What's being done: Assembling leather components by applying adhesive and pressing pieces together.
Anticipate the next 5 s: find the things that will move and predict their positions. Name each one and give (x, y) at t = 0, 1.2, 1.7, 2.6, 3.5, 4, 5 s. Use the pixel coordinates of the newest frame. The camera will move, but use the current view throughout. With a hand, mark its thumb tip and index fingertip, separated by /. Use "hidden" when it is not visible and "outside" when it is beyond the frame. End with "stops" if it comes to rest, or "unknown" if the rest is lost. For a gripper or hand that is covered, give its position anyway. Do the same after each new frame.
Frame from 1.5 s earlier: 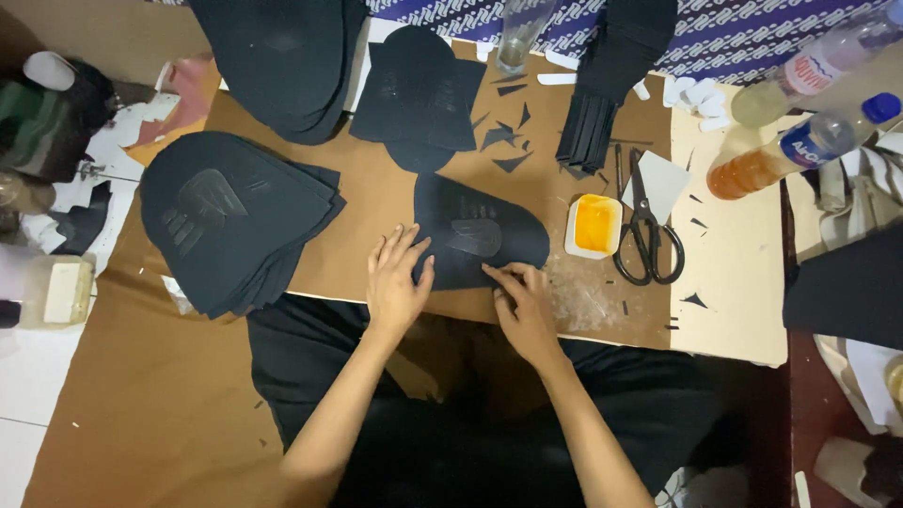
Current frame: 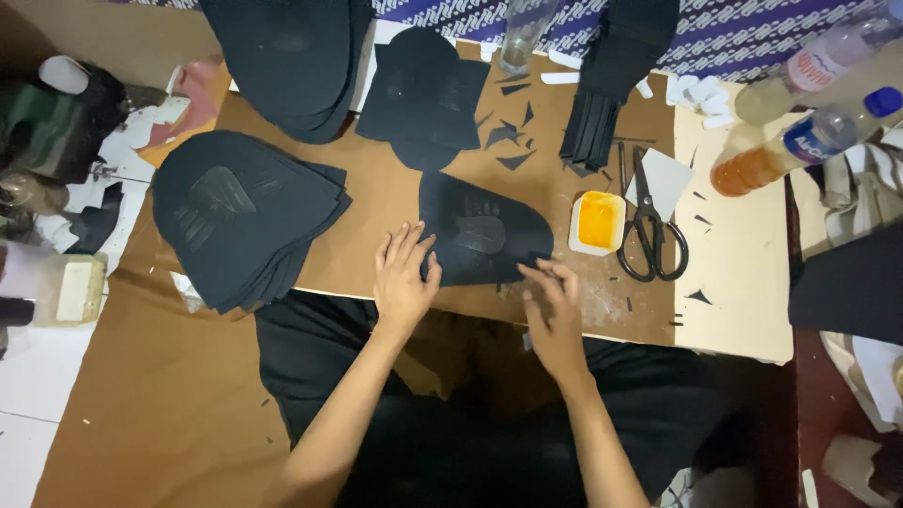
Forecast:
left hand: (432, 255)/(434, 237) (590, 254)/(590, 190) (595, 264)/(592, 187) (527, 257)/(527, 283) (383, 229)/(396, 234) (420, 243)/(418, 227) (434, 246)/(432, 226)
right hand: (534, 290)/(525, 264) (624, 266)/(615, 256) (656, 295)/(656, 263) (627, 284)/(626, 255) (632, 252)/(622, 224) (614, 267)/(620, 246) (497, 287)/(484, 263)

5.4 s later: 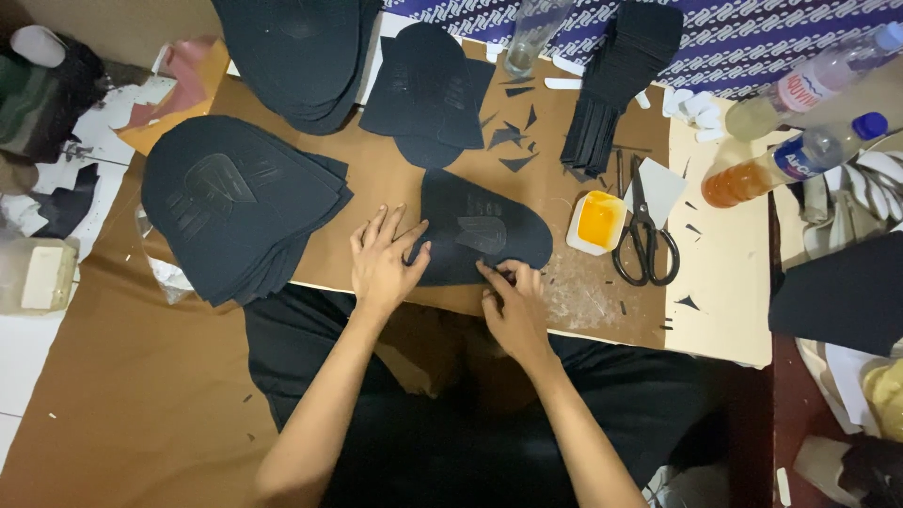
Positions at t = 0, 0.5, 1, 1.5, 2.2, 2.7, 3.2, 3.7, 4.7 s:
right hand: (488, 292)/(475, 268) (492, 294)/(476, 274) (482, 288)/(472, 259) (479, 301)/(470, 269) (595, 238)/(602, 226) (606, 249)/(603, 240) (586, 269)/(599, 269) (481, 288)/(473, 255) (474, 301)/(464, 270)

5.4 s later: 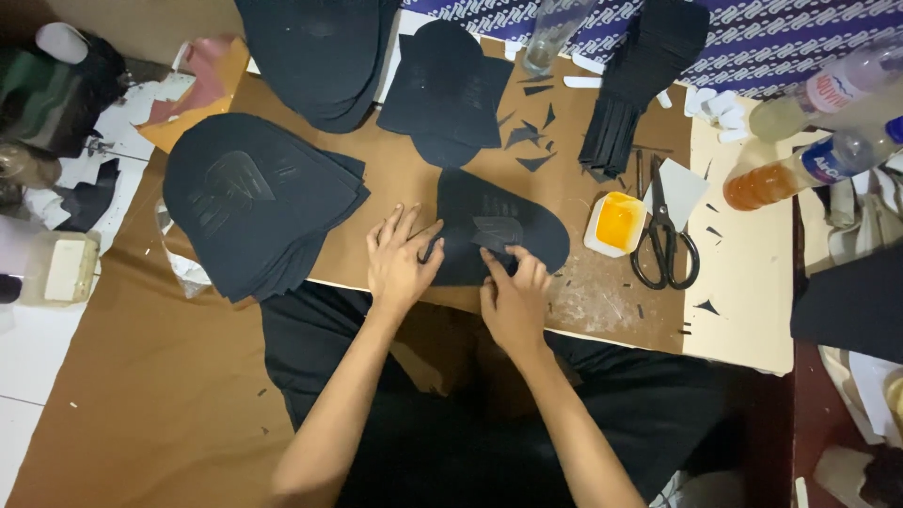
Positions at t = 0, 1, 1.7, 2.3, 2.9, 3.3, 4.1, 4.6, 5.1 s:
left hand: (441, 240)/(442, 224) (440, 240)/(443, 223) (442, 240)/(443, 223) (444, 239)/(444, 223) (443, 239)/(444, 223) (443, 239)/(444, 224) (443, 239)/(444, 223) (443, 236)/(425, 213) (443, 237)/(434, 224)
right hand: (491, 281)/(480, 254) (478, 296)/(476, 266) (483, 298)/(478, 275) (471, 303)/(472, 273) (478, 297)/(481, 268) (483, 292)/(481, 257) (496, 304)/(491, 276) (565, 366)/(591, 340) (555, 361)/(582, 335)

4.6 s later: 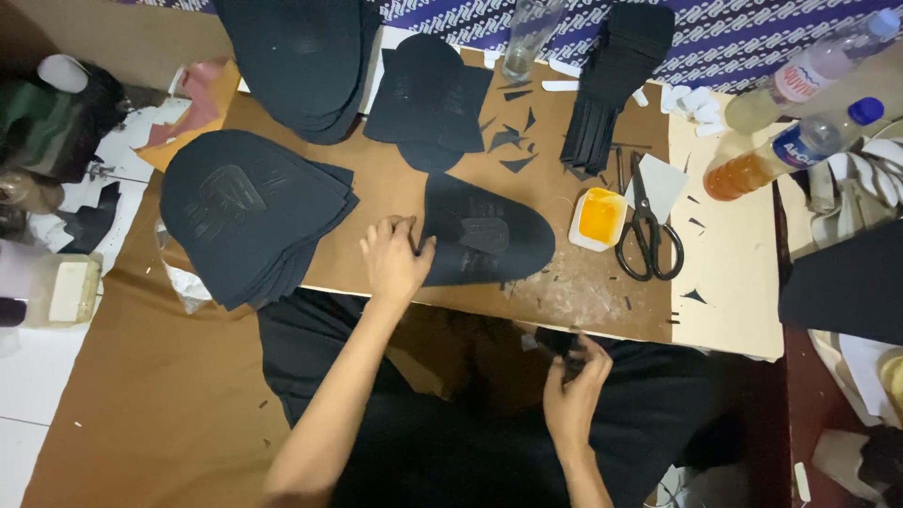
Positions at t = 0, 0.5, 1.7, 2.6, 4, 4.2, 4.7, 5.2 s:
black leather panel with glue marks: (483, 234) (483, 235) (438, 235) (464, 248) (468, 233) (464, 206) (431, 83) (426, 100)
left hand: (432, 241)/(414, 220) (434, 243)/(424, 230) (402, 270)/(398, 240) (398, 231)/(422, 201) (433, 287)/(420, 253) (435, 259)/(413, 222) (406, 140)/(374, 122) (554, 270)/(538, 207)
right hand: (557, 364)/(581, 336) (548, 359)/(573, 333) (548, 361)/(571, 336) (550, 362)/(579, 337) (561, 362)/(596, 340) (563, 361)/(594, 343) (564, 359)/(592, 343) (631, 283)/(634, 253)

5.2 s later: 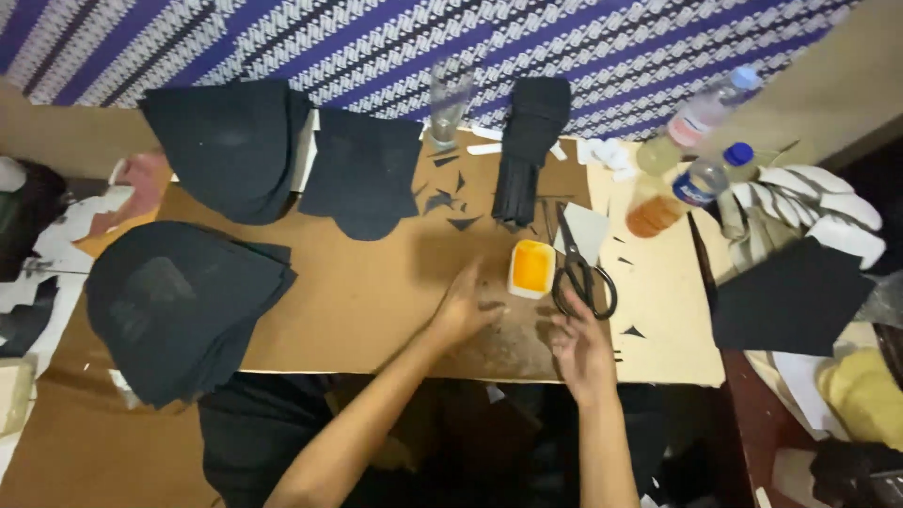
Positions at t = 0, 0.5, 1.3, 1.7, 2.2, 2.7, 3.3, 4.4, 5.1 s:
black leather panel with glue marks: (223, 141) (223, 141) (223, 141) (223, 141) (223, 141) (223, 141) (230, 150) (422, 317) (425, 314)
left hand: (503, 317)/(481, 258) (534, 305)/(521, 243) (539, 302)/(522, 244) (534, 301)/(520, 239) (536, 302)/(523, 242) (486, 302)/(474, 257) (225, 133)/(179, 151) (415, 319)/(382, 294) (415, 318)/(379, 297)
right hand: (570, 323)/(571, 294) (554, 300)/(552, 268) (547, 317)/(537, 301) (564, 311)/(581, 296) (535, 331)/(542, 303) (561, 379)/(574, 372) (556, 369)/(581, 360) (526, 298)/(541, 277) (547, 289)/(549, 281)

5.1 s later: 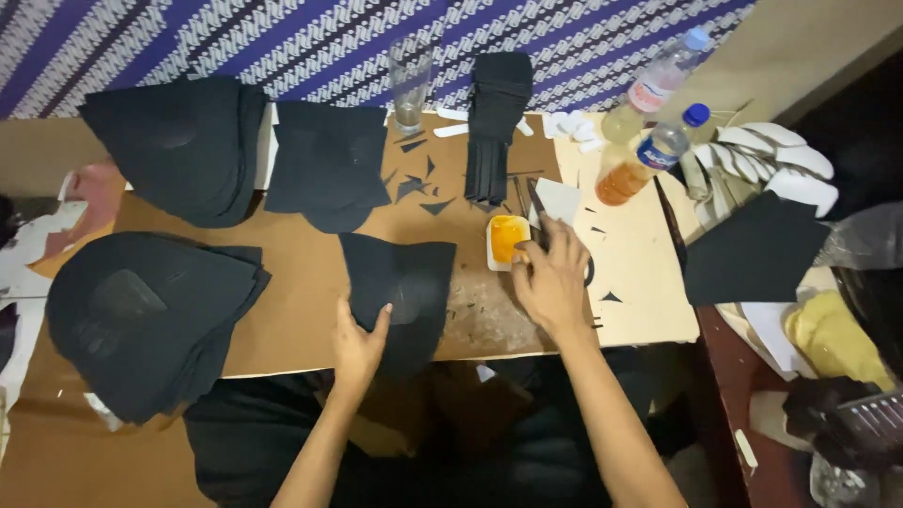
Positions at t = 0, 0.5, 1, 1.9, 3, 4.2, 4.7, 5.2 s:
black leather panel with glue marks: (398, 296) (393, 297) (384, 315) (448, 389) (450, 427) (395, 358) (406, 360) (409, 357)
left hand: (389, 303)/(351, 286) (381, 290)/(355, 281) (344, 317)/(364, 302) (372, 382)/(399, 365) (373, 374)/(398, 378) (410, 426)/(419, 368) (414, 435)/(422, 380) (407, 429)/(415, 372)
right hand: (515, 262)/(516, 253) (521, 275)/(528, 264) (522, 274)/(535, 266) (522, 366)/(610, 270) (527, 387)/(610, 292) (473, 438)/(465, 419) (477, 446)/(464, 421) (474, 454)/(462, 429)

